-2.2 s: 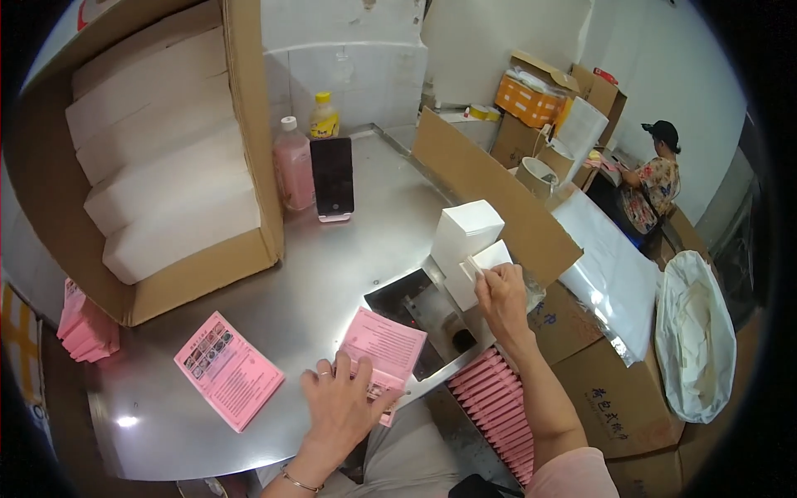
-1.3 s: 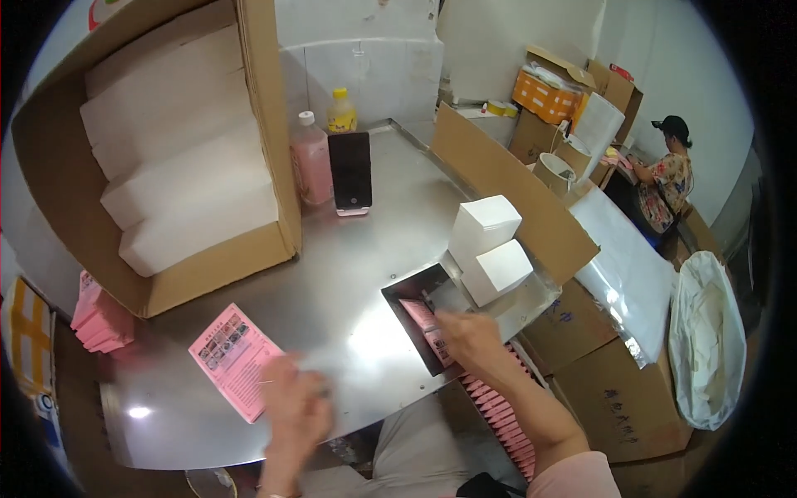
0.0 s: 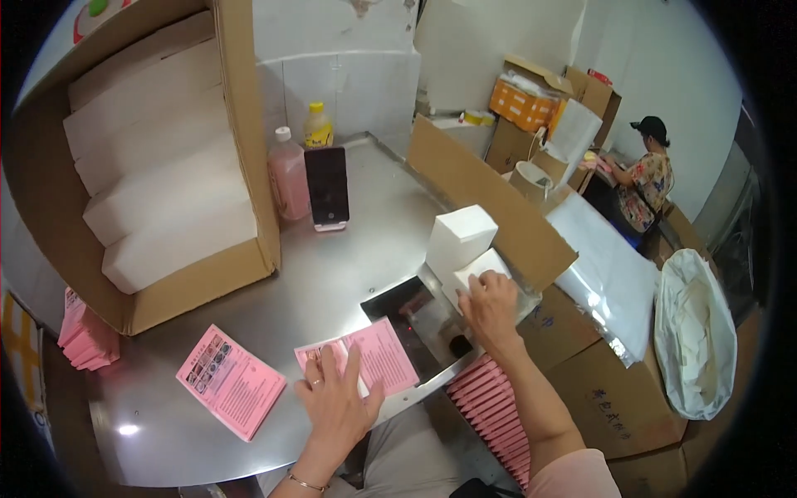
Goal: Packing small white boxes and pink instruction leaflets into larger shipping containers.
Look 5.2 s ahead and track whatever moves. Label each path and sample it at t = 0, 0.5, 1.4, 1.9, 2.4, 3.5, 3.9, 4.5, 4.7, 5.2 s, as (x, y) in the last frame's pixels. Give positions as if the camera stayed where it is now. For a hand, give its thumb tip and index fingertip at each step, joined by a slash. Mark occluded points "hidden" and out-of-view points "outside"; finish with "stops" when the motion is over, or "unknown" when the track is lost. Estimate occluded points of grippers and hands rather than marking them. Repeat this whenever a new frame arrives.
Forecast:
pink printed sleeve: (359, 365) (385, 377) (433, 330) (433, 330) hidden hidden hidden hidden hidden hidden
pink printed sleeve: (230, 382) (230, 382) (236, 379) (374, 371) (374, 367) (381, 367) (407, 331) (438, 332) hidden hidden
pink printed sleeve: hidden hidden hidden (234, 383) (234, 383) (234, 383) (234, 383) (263, 369) (389, 376) (355, 380)
white tissue bundle: (479, 270) (440, 303) hidden hidden hidden hidden hidden hidden hidden hidden
white tissue bundle: hidden hidden (480, 270) (470, 272) (374, 410) hidden hidden hidden hidden hidden
white tissue bundle: hidden hidden hidden hidden hidden hidden hidden (476, 274) (442, 298) (350, 366)
left hand: (372, 385)/(350, 355) (379, 404)/(367, 374) (230, 404)/(228, 392) (376, 392)/(371, 386) (379, 413)/(363, 372) (374, 413)/(362, 377) (356, 412)/(360, 374) (275, 405)/(274, 385) (383, 411)/(386, 388) (380, 396)/(357, 356)
right hand: (465, 293)/(471, 277) (451, 326)/(444, 307) (466, 289)/(471, 286) (474, 283)/(473, 278) (386, 417)/(369, 399) (399, 408)/(389, 389) (406, 342)/(406, 337) (471, 291)/(470, 284) (455, 325)/(447, 304) (417, 357)/(414, 336)

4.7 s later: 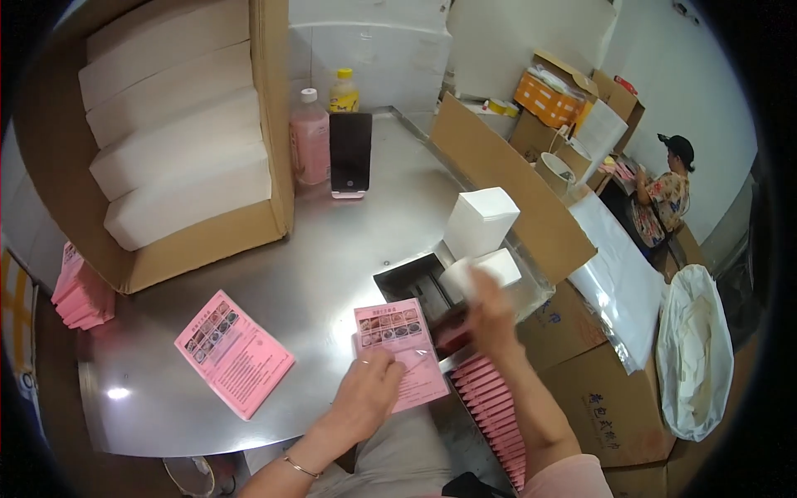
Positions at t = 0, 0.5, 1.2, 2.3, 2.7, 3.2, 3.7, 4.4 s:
pink printed sleeve: (400, 355) (362, 356) (389, 341) (457, 326) hidden hidden hidden hidden
pink printed sleeve: (234, 354) (234, 354) (234, 354) (371, 349) (390, 359) (383, 348) (397, 342) (402, 339)
white tissue bundle: (462, 279) (360, 340) hidden hidden hidden hidden hidden hidden
white tissue bundle: hidden hidden hidden (494, 268) (407, 321) (378, 342) hidden hidden
white tissue bundle: hidden hidden hidden hidden hidden hidden (548, 204) (481, 206)
left hand: (389, 392)/(395, 367) (387, 375)/(368, 331) (386, 391)/(377, 337) (363, 373)/(369, 364) (382, 389)/(377, 357) (395, 379)/(375, 338) (406, 376)/(383, 349) (410, 367)/(391, 344)
right hand: (472, 308)/(467, 285) (431, 337)/(430, 315) (406, 386)/(393, 366) (479, 283)/(484, 276) (425, 354)/(412, 334) (437, 317)/(446, 298) (538, 216)/(538, 214) (483, 221)/(482, 216)

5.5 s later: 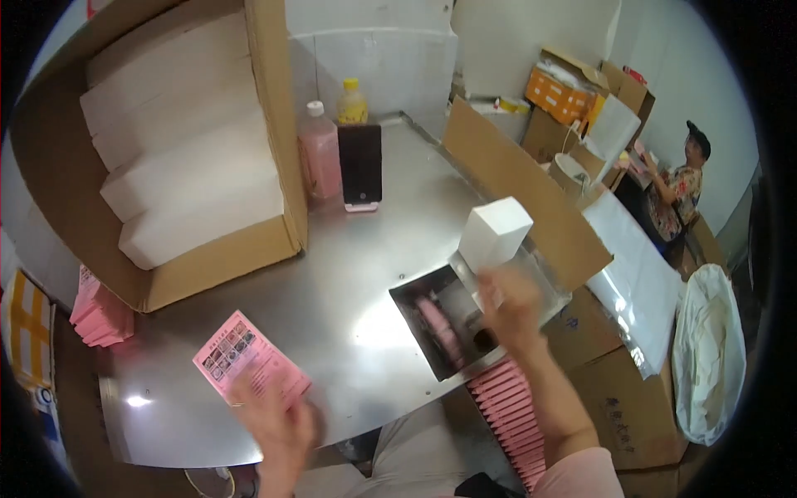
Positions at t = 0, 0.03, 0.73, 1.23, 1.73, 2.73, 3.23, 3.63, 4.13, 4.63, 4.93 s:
pink printed sleeve: (250, 365) (253, 364) (332, 351) (397, 352) (379, 355) (420, 327) (464, 321) hidden hidden hidden hidden
pink printed sleeve: hidden hidden (251, 365) (251, 365) (251, 365) (251, 365) (252, 363) (405, 367) (393, 362) (414, 355) (396, 350)
tall white tissue stack: (493, 234) (493, 234) (505, 277) (507, 285) stops
white tissue bundle: hidden hidden (513, 251) (397, 391) (372, 344) hidden hidden hidden hidden hidden hidden
white tissue bundle: hidden hidden hidden hidden hidden hidden (517, 257) (456, 296) (387, 358) hidden hidden
white tissue bundle: hidden hidden hidden hidden hidden hidden hidden hidden hidden (514, 260) (399, 374)
left hand: (297, 398)/(286, 370) (273, 395)/(256, 362) (341, 391)/(347, 376) (406, 403)/(391, 359) (395, 388)/(376, 355) (384, 398)/(375, 344) (256, 380)/(253, 365) (406, 398)/(404, 369) (401, 392)/(383, 351) (417, 387)/(393, 361) (386, 389)/(380, 340)
right hand: (472, 285)/(479, 273) (483, 266)/(491, 247) (507, 269)/(508, 257) (407, 408)/(392, 387) (489, 282)/(496, 260) (419, 329)/(417, 325) (500, 271)/(507, 267) (467, 318)/(462, 293) (434, 347)/(429, 328) (512, 274)/(512, 261) (401, 405)/(387, 387)

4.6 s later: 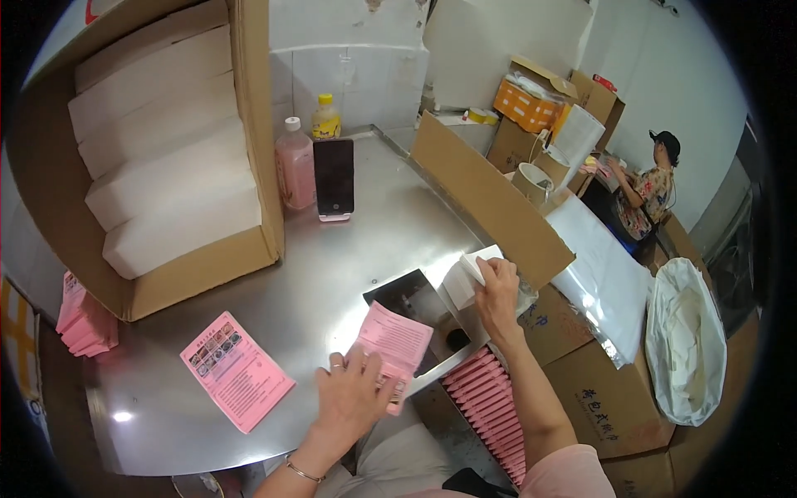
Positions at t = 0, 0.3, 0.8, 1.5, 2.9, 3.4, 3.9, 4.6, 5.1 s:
pink printed sleeve: (390, 355) (373, 351) (414, 318) hidden hidden hidden hidden hidden hidden
pink printed sleeve: (237, 371) (237, 371) (237, 371) (383, 364) (388, 362) (386, 362) (376, 354) (430, 323) (430, 323)
pink printed sleeve: hidden hidden hidden (238, 371) (238, 371) (238, 371) (238, 371) (238, 366) (381, 370)
white tissue bundle: (479, 265) (376, 374) hidden hidden hidden hidden hidden hidden hidden
white tissue bundle: hidden hidden hidden hidden (470, 274) (470, 274) (371, 399) hidden hidden
left hand: (394, 387)/(369, 362) (365, 389)/(357, 342) (308, 397)/(304, 379) (385, 402)/(377, 365) (394, 385)/(375, 366) (384, 382)/(372, 368) (357, 391)/(355, 348) (251, 402)/(237, 380) (381, 389)/(383, 379)
right hand: (478, 278)/(477, 266) (381, 403)/(366, 386) (419, 333)/(417, 322) (403, 377)/(391, 363) (474, 281)/(473, 279) (472, 285)/(470, 276) (380, 405)/(366, 383) (466, 290)/(469, 270) (463, 287)/(466, 278)

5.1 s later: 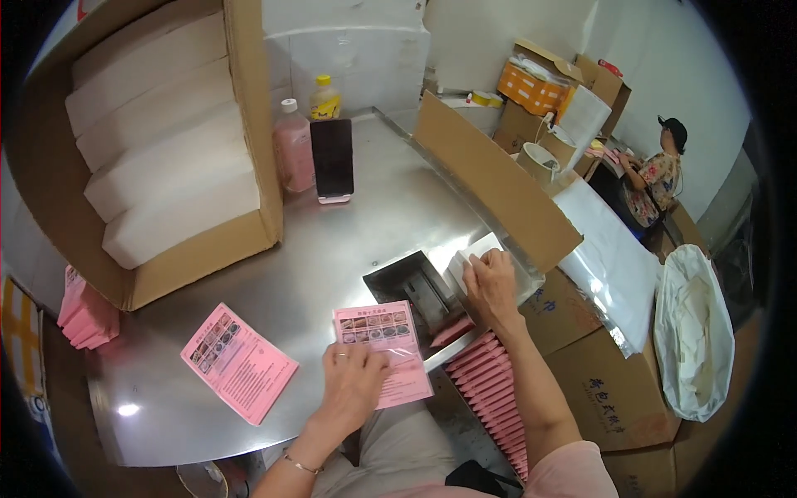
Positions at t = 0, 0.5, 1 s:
pink printed sleeve: (381, 355) (369, 341) (356, 343)
white tissue bundle: (478, 253) (372, 385) (349, 328)
left hand: (381, 375)/(384, 364) (373, 384)/(358, 345) (380, 362)/(358, 328)
right hand: (467, 268)/(470, 258) (381, 389)/(360, 368) (472, 273)/(478, 259)

